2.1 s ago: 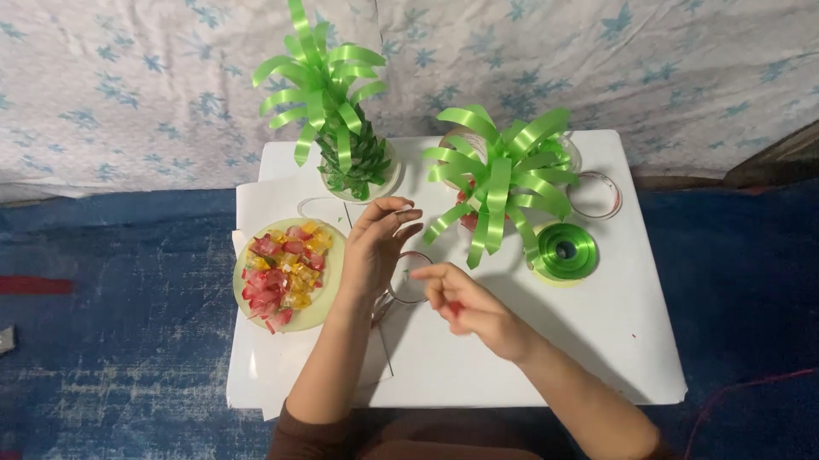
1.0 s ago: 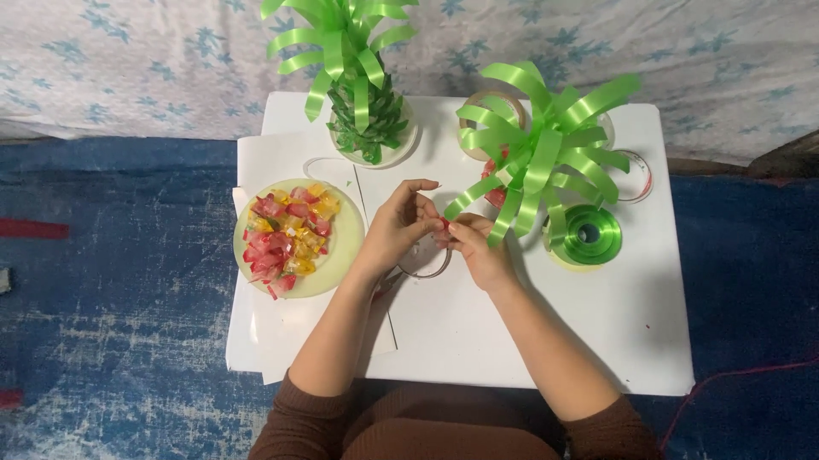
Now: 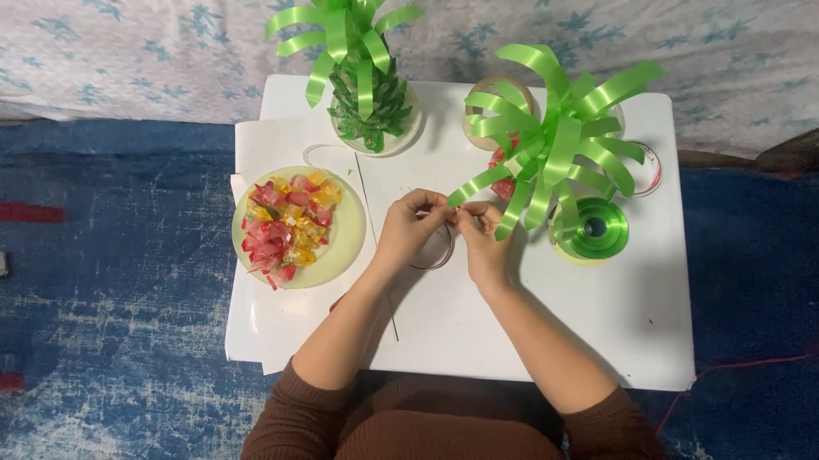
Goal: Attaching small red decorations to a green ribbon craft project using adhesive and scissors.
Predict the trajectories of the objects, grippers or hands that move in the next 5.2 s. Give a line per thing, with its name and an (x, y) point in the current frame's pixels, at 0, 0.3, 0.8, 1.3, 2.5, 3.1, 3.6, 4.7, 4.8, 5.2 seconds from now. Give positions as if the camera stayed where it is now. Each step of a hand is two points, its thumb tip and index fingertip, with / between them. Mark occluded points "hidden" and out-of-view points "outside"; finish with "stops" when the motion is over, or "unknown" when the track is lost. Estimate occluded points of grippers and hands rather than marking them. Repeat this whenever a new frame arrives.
right hand: (459, 212)/(461, 209) (459, 211)/(461, 210) (454, 212)/(457, 211) (455, 219)/(459, 217) (463, 220)/(464, 217) (465, 224)/(465, 218) (458, 225)/(460, 221) (464, 217)/(460, 216) (470, 211)/(462, 210) (448, 225)/(446, 225)

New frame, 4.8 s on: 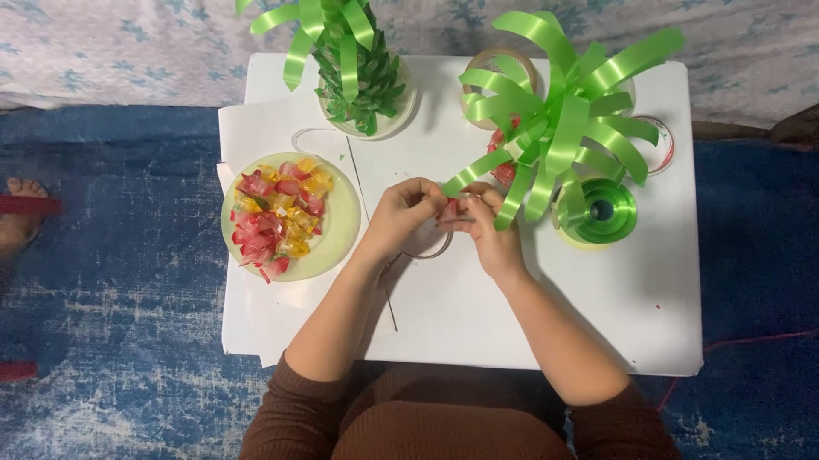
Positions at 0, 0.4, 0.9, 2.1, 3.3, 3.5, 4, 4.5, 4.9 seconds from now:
red-handled thread snips: hidden hidden hidden hidden (381, 258) (405, 257) (437, 241) (441, 236) (445, 233)
left hand: (442, 208)/(446, 206) (448, 196)/(449, 200) (462, 207)/(471, 197) (452, 205)/(451, 191) (371, 279)/(373, 240) (410, 267)/(410, 225) (441, 251)/(438, 207) stops
right hand: (469, 198)/(460, 196) (445, 211)/(444, 212) (449, 206)/(448, 211) (455, 201)/(444, 208) (442, 214)/(449, 206) (436, 220)/(445, 211) (441, 224)/(443, 211) (446, 221)/(448, 212) (447, 223)/(452, 214)

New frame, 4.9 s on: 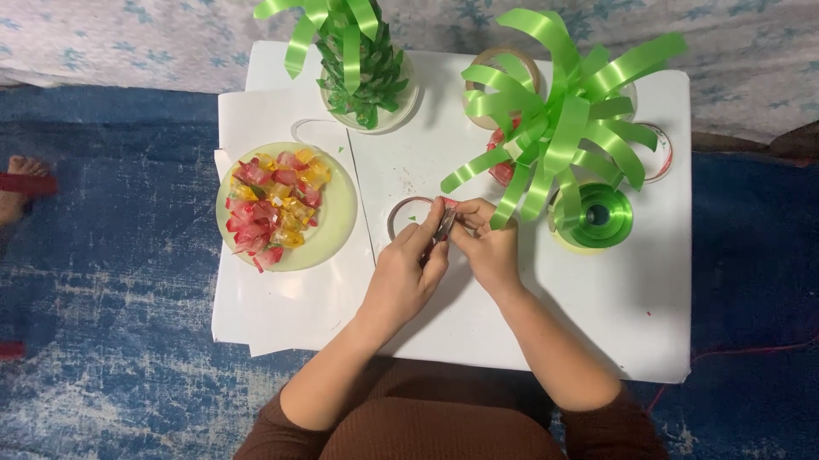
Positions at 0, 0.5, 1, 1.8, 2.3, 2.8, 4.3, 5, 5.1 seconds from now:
small red wrapped decoration: (450, 204) (445, 205) (445, 207) (456, 200) (451, 208) (431, 221) hidden (451, 206) (455, 203)
red-handled thread snips: (440, 231) (436, 229) (337, 185) (443, 231) (437, 232) (372, 206) (439, 230) (421, 230) (433, 233)
left hand: (440, 245)/(437, 203) (431, 237)/(436, 202) (344, 194)/(345, 154) (455, 241)/(441, 196) (453, 242)/(437, 198) (390, 209)/(379, 164) (452, 239)/(446, 199) (429, 236)/(427, 193) (445, 245)/(439, 195)
right hand: (443, 222)/(449, 213) (443, 224)/(449, 214) (444, 219)/(445, 214) (454, 218)/(454, 207) (448, 227)/(452, 215) (431, 231)/(426, 218) (451, 222)/(448, 213) (458, 212)/(453, 200) (457, 213)/(455, 201)

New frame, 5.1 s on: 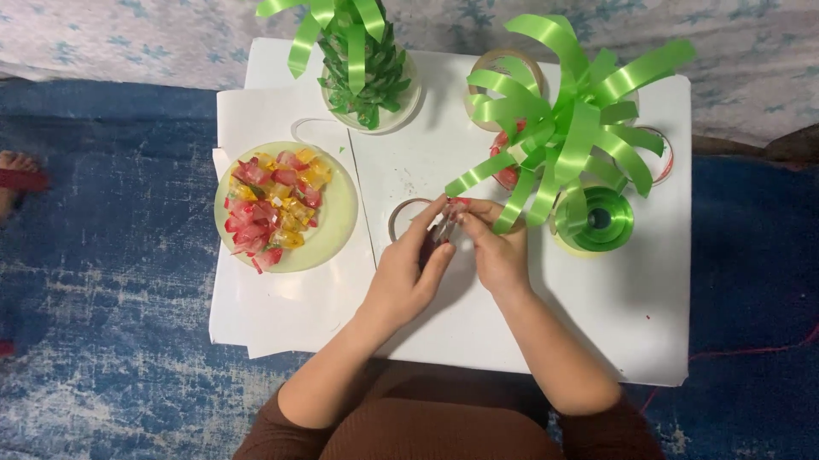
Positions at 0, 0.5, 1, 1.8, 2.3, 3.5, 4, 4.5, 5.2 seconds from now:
small red wrapped decoration: (458, 206) (462, 207) (457, 209) (462, 206) (467, 205) (466, 213) stops
left hand: (449, 249)/(444, 198) (459, 243)/(451, 195) (444, 232)/(448, 200) (456, 248)/(444, 198) (457, 247)/(448, 196) (462, 244)/(450, 196) (453, 244)/(454, 206) (454, 249)/(465, 217) (456, 244)/(462, 206)
right hand: (460, 215)/(458, 203) (453, 220)/(457, 206) (449, 223)/(453, 211) (459, 214)/(463, 204) (462, 212)/(468, 204) (455, 224)/(464, 217) (457, 224)/(465, 223) (464, 239)/(471, 233) (459, 229)/(470, 228)

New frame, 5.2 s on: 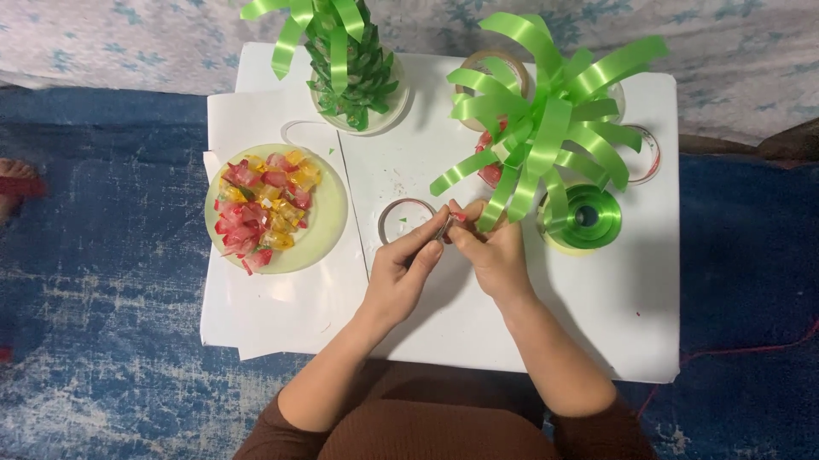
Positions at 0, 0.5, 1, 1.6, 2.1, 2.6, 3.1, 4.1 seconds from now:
small red wrapped decoration: (458, 217) (447, 218) (456, 220) (436, 228) (432, 224) (431, 228) (421, 219) (454, 206)
red-handled thread snips: (438, 235) (316, 202) (419, 248) (410, 225) (403, 232) (345, 215) (391, 229) (438, 249)
left hand: (441, 243)/(447, 205) (306, 203)/(303, 158) (436, 260)/(429, 209) (422, 231)/(410, 223) (422, 225)/(417, 223) (370, 200)/(373, 220) (414, 228)/(411, 211) (444, 262)/(439, 216)
right hand: (447, 229)/(457, 227) (441, 232)/(444, 228) (452, 226)/(451, 221) (426, 239)/(425, 226) (425, 240)/(429, 225) (429, 229)/(435, 221) (436, 221)/(439, 221) (452, 221)/(462, 222)

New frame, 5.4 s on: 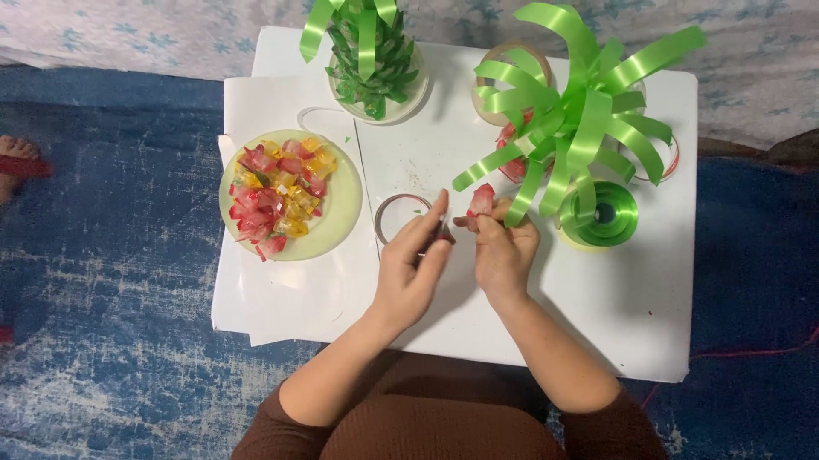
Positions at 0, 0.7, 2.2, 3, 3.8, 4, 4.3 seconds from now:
small red wrapped decoration: (482, 201) (485, 207) (465, 199) (455, 212) (452, 213) (452, 216) (447, 211)
red-handled thread snips: (439, 233) (462, 242) (423, 230) (422, 234) (435, 237) (441, 239) (441, 246)
left hand: (444, 240)/(445, 195) (469, 252)/(468, 211) (448, 220)/(451, 211) (442, 229)/(445, 224) (431, 227)/(439, 218) (433, 228)/(439, 217) (442, 232)/(445, 220)
right hand: (475, 216)/(487, 224) (473, 220)/(484, 226) (460, 213)/(463, 219) (455, 226)/(467, 238) (459, 207)/(451, 222) (457, 208)/(450, 225) (453, 216)/(452, 233)

